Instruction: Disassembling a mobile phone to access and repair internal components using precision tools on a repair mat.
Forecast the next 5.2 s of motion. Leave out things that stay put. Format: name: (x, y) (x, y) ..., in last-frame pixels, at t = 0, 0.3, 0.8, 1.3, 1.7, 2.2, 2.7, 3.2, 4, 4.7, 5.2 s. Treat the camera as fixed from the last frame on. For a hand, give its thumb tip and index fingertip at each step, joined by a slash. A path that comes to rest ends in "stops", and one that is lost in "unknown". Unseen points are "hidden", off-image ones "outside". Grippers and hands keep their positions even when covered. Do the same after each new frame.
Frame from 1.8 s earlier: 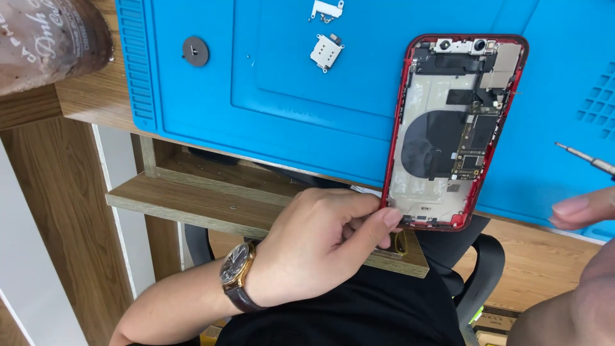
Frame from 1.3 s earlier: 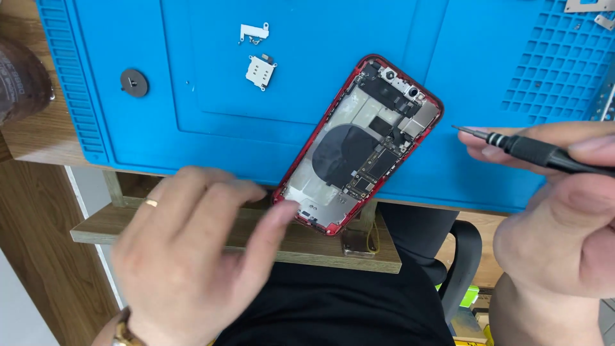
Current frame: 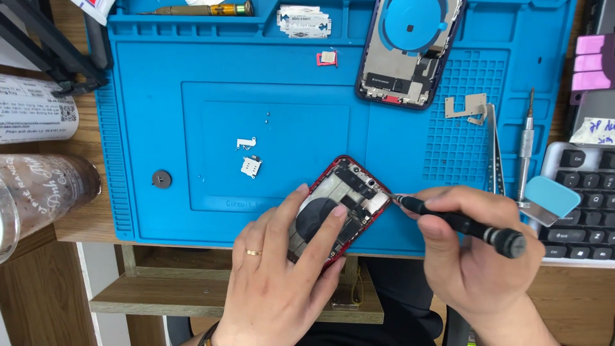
red phone housing: (334, 213) (333, 205) (334, 202) (319, 205) (316, 213) (326, 212) (326, 212) (326, 200) (327, 199) (317, 206) (327, 196)
black precision screwdriver: (454, 220) (453, 216) (442, 214) (426, 198) (425, 212) (429, 210) (433, 207) (404, 247) (386, 218) (374, 216) (386, 236)
left hand: (340, 259)/(338, 210) (335, 249)/(335, 205) (332, 243)/(334, 206) (315, 235)/(313, 221) (333, 279)/(308, 251) (294, 323)/(285, 329) (318, 282)/(319, 282) (336, 238)/(318, 224) (337, 254)/(320, 250) (275, 226)/(271, 217) (306, 217)/(297, 216)
right hand: (427, 219)/(438, 200) (422, 214)/(442, 192) (406, 211)/(425, 194) (403, 227)/(449, 206) (407, 234)/(393, 199) (408, 245)/(398, 187) (422, 228)/(410, 200) (421, 303)/(406, 243) (404, 259)/(397, 208) (387, 259)/(380, 219) (414, 294)/(390, 241)

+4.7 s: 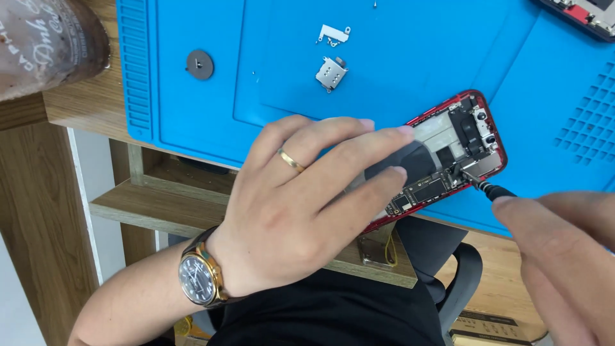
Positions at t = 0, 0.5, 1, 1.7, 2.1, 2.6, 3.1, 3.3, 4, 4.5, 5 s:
red phone housing: (423, 163) (433, 152) (420, 164) (420, 164) (438, 152) (435, 157) (442, 152) (442, 152) (448, 153) (455, 145) (476, 145)
black precision screwdriver: (498, 194) (508, 223) (529, 236) (558, 256) (547, 257) (550, 254) (550, 253) (544, 253) (537, 256) (542, 258) (548, 264)
silver camera cover plate: (485, 166) (485, 166) (485, 166) (485, 166) (485, 166) (490, 162) (494, 160) (496, 158) (492, 160) (489, 164) (484, 172)
left hand: (398, 185)/(398, 171) (445, 180)/(436, 177) outside/(466, 1) outside (566, 208)/(575, 148) (561, 209)/(571, 159) (576, 208)/(585, 157) (585, 208)/(595, 165) (583, 219)/(582, 155) (568, 204)/(582, 177) (599, 193)/(580, 183)
right hand: (506, 252)/(506, 199) (529, 301)/(522, 233) unknown

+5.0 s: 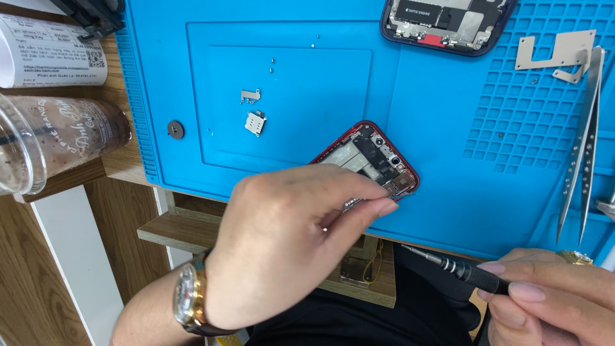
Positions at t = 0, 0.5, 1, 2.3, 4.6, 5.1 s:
red phone housing: (357, 167) (332, 185) (346, 182) (345, 184) hidden hidden
black precision screwdriver: (485, 279) (513, 280) (517, 283) (467, 237) hidden hidden
silver camera cover plate: (396, 188) (286, 5) hidden hidden hidden hidden
left hand: (388, 205)/(383, 198) (264, 12)/(212, 39) (347, 226)/(340, 175) (362, 230)/(350, 186) unknown
right hand: (505, 336)/(512, 283) (513, 333)/(546, 272) (530, 281)/(482, 249) (460, 233)/(490, 222) unknown

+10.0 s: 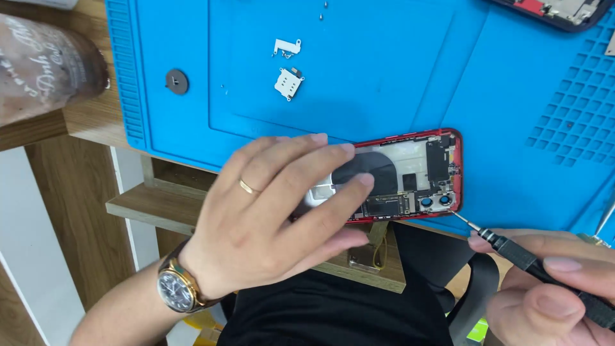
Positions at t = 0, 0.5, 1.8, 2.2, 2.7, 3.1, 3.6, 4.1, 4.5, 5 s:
red phone housing: (380, 178) (368, 166) (349, 168) (353, 166) (348, 159) (347, 154) (352, 154) (348, 157) (341, 155) (363, 153)
black precision screwdriver: (533, 266) (492, 269) (468, 223) (475, 218) (469, 264) (474, 238) (459, 248) (476, 211) (459, 208) (462, 228)
left hand: (371, 230)/(361, 177) (353, 200)/(349, 174) (344, 196)/(327, 168) (350, 192)/(329, 171) (335, 182)/(327, 166) (331, 178)/(325, 166) (338, 180)/(331, 164) (337, 177)/(330, 161) (330, 174)/(325, 165) (346, 174)/(341, 171)
right hand: (533, 266)/(563, 257) (491, 259)/(491, 268) (417, 222)/(431, 205) (428, 217)/(437, 202) (439, 243)/(448, 224) (432, 224)/(443, 196) (444, 244)/(439, 182) (443, 222)/(445, 195) (438, 218)/(437, 196) (427, 221)/(420, 208)

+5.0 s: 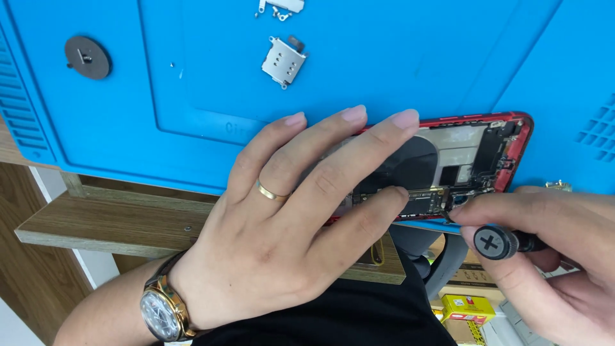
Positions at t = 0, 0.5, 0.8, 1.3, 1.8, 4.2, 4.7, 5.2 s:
red phone housing: (418, 169) (414, 169) (417, 167) (409, 168) (410, 168) (608, 271) (541, 278) (482, 269)
black precision screwdriver: (514, 241) (510, 261) (521, 213) (496, 199) (493, 194) hidden hidden hidden
metal tweezers: hidden hidden hidden hidden hidden hidden (585, 297) (519, 306)
left hand: (397, 202)/(390, 199) (451, 229)/(459, 214) (453, 242)/(460, 220) (434, 244)/(448, 216) (433, 246)/(446, 216) (515, 220)/outside (553, 265)/(567, 257) (535, 297)/(536, 281)
right hand: (470, 234)/(450, 212) (473, 253)/(457, 216) (496, 216)/(468, 180) (475, 208)/(449, 184) (469, 205)/(448, 177) unknown

